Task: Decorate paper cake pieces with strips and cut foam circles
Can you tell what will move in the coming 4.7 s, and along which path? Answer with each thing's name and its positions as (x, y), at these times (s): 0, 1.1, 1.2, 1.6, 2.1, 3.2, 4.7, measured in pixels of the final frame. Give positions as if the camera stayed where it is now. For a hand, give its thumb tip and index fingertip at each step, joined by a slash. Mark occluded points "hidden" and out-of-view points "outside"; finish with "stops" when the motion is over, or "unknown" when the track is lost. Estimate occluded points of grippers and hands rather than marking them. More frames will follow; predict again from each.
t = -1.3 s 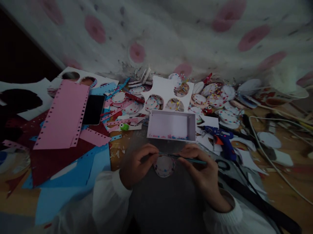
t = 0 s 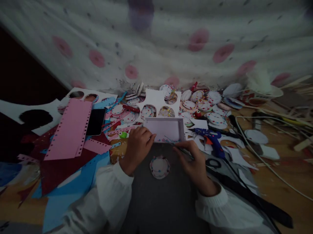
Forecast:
teal tweezers: (180, 148) (191, 142) (189, 145) (189, 144) (190, 143) hidden hidden
round decorated paper cake: (159, 167) (159, 167) (159, 167) (159, 167) (165, 160) (163, 168) (163, 168)
left hand: (155, 135)/(152, 140) (155, 148)/(157, 151) (155, 149)/(157, 152) (155, 148)/(158, 151) (163, 158)/(169, 153) (162, 168)/(165, 149) (162, 164)/(168, 151)
right hand: (175, 149)/(176, 148) (187, 141)/(187, 139) (183, 143)/(185, 141) (179, 144)/(177, 145) (186, 141)/(198, 144) (178, 144)/(177, 148) (180, 146)/(179, 150)

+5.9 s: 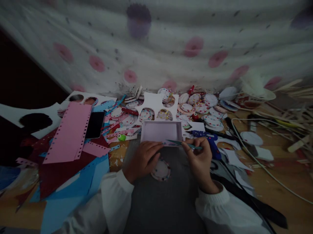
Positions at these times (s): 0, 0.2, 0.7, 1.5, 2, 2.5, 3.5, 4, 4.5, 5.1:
teal tweezers: (185, 145) (186, 145) (179, 155) (176, 158) (180, 152) (158, 179) (129, 203) (60, 217) (145, 172) (147, 173)
round decorated paper cake: (161, 170) (161, 170) (161, 170) (161, 170) (161, 170) (161, 170) (147, 178) (157, 172) stops
blue hot glue gun: (208, 138) (208, 138) (208, 138) (208, 138) (208, 138) (208, 138) (208, 138) (208, 138) (207, 138) (197, 141)
left hand: (159, 154)/(165, 147) (156, 148)/(162, 143) (154, 152)/(157, 151) (153, 152)/(156, 155) (150, 150)/(152, 152) (163, 176)/(156, 201) (129, 170)/(130, 186) (83, 177)/(82, 197) (148, 161)/(146, 171) (150, 163)/(147, 172)
right hand: (182, 142)/(195, 147) (184, 142)/(197, 147) (173, 153)/(186, 158) (171, 155)/(183, 161) (179, 149)/(193, 154) (168, 209)/(167, 222) (148, 192)/(141, 187) (166, 173)/(163, 162) (200, 142)/(216, 143) (187, 148)/(205, 142)

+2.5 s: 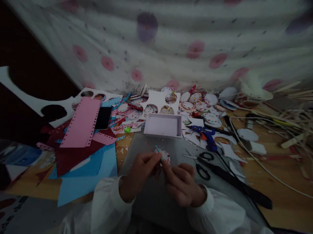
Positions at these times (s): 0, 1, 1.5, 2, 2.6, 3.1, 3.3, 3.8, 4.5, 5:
teal tweezers: (158, 158) (135, 172) (84, 174) (147, 157) (149, 159) stops
round decorated paper cake: (163, 157) (149, 164) (158, 158) stops
blue hot glue gun: (206, 134) (206, 134) (206, 134) (205, 133) (194, 132) (179, 136) (178, 137) stops
left hand: (163, 153)/(157, 173) (135, 147)/(135, 160) (100, 149)/(98, 164) (151, 148)/(148, 157) (152, 150)/(149, 158) (154, 151)/(151, 160) (154, 152)/(151, 160) (153, 152)/(148, 159) (153, 152)/(149, 160) (153, 152)/(151, 160)
right hand: (166, 181)/(165, 190) (149, 173)/(144, 167) (166, 157)/(163, 148) (198, 136)/(213, 137) (186, 137)/(201, 132) (178, 142)/(186, 136) (178, 143)/(185, 137) (178, 143)/(185, 137) (178, 143)/(183, 139) (179, 144)/(181, 139)

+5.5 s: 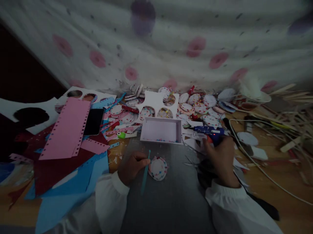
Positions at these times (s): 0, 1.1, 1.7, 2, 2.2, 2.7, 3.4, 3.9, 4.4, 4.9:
teal tweezers: (146, 172) (197, 166) (192, 163) (186, 164) (183, 164) (180, 165) (181, 166) (181, 164) (183, 162) (184, 161)
blue hot glue gun: (211, 133) (208, 139) stops
left hand: (151, 161)/(148, 170) (164, 151)/(164, 159) (159, 181)/(160, 159) (158, 180)/(158, 159) (159, 178)/(159, 160) stops
right hand: (203, 137)/(214, 137) (189, 159)/(195, 163) (182, 157)/(188, 159) (179, 158)/(184, 162) (177, 160)/(181, 163) (175, 160)/(178, 163) (174, 161)/(178, 163) (176, 160)/(180, 163) (177, 157)/(181, 160) (177, 156)/(182, 159)

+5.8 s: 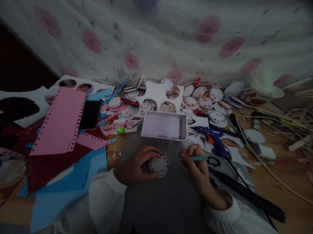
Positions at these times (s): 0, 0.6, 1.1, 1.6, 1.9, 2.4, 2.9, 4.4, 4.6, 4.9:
teal tweezers: (191, 159) (188, 158) (186, 163) (185, 164) (182, 167) (184, 170) (188, 170) (194, 155) (199, 150) (199, 152)
left hand: (159, 174)/(163, 157) (159, 174)/(163, 158) (159, 173)/(163, 158) (159, 173)/(162, 157) (159, 173)/(162, 158) (159, 173)/(163, 158) (159, 172)/(162, 157) (159, 176)/(162, 158) (157, 170)/(160, 151) (152, 159)/(155, 145)
right hand: (183, 152)/(188, 156) (181, 153)/(187, 156) (181, 159)/(184, 162) (181, 159)/(185, 163) (178, 163)/(182, 167) (178, 167)/(182, 171) (181, 165)/(186, 169) (188, 149)/(194, 154) (197, 146)/(198, 148) (193, 147)/(194, 146)

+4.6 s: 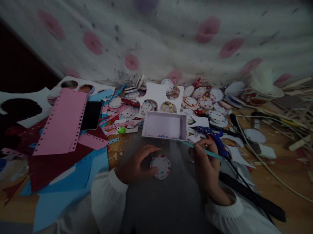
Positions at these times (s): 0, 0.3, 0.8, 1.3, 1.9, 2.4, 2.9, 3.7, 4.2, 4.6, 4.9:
teal tweezers: (200, 150) (199, 152) (191, 149) (184, 145) (181, 143) (178, 144) (192, 144) (176, 158) (177, 157) (168, 156) (150, 161)
left hand: (158, 169)/(161, 151) (153, 159)/(155, 145) (144, 147)/(147, 141) (143, 147)/(146, 145) (144, 147)/(146, 145) (144, 146)/(146, 143) (145, 147)/(146, 136) (152, 157)/(155, 157) (153, 157)/(156, 157) (154, 156)/(157, 161) (152, 155)/(154, 163)
right hand: (197, 146)/(198, 147) (194, 147)/(194, 146) (186, 147)/(185, 146) (179, 142)/(179, 145) (179, 141)/(180, 144) (178, 143)/(176, 145) (186, 142)/(192, 146) (172, 156)/(178, 160) (173, 155)/(179, 160) (176, 164)/(172, 168) (160, 178)/(155, 186)

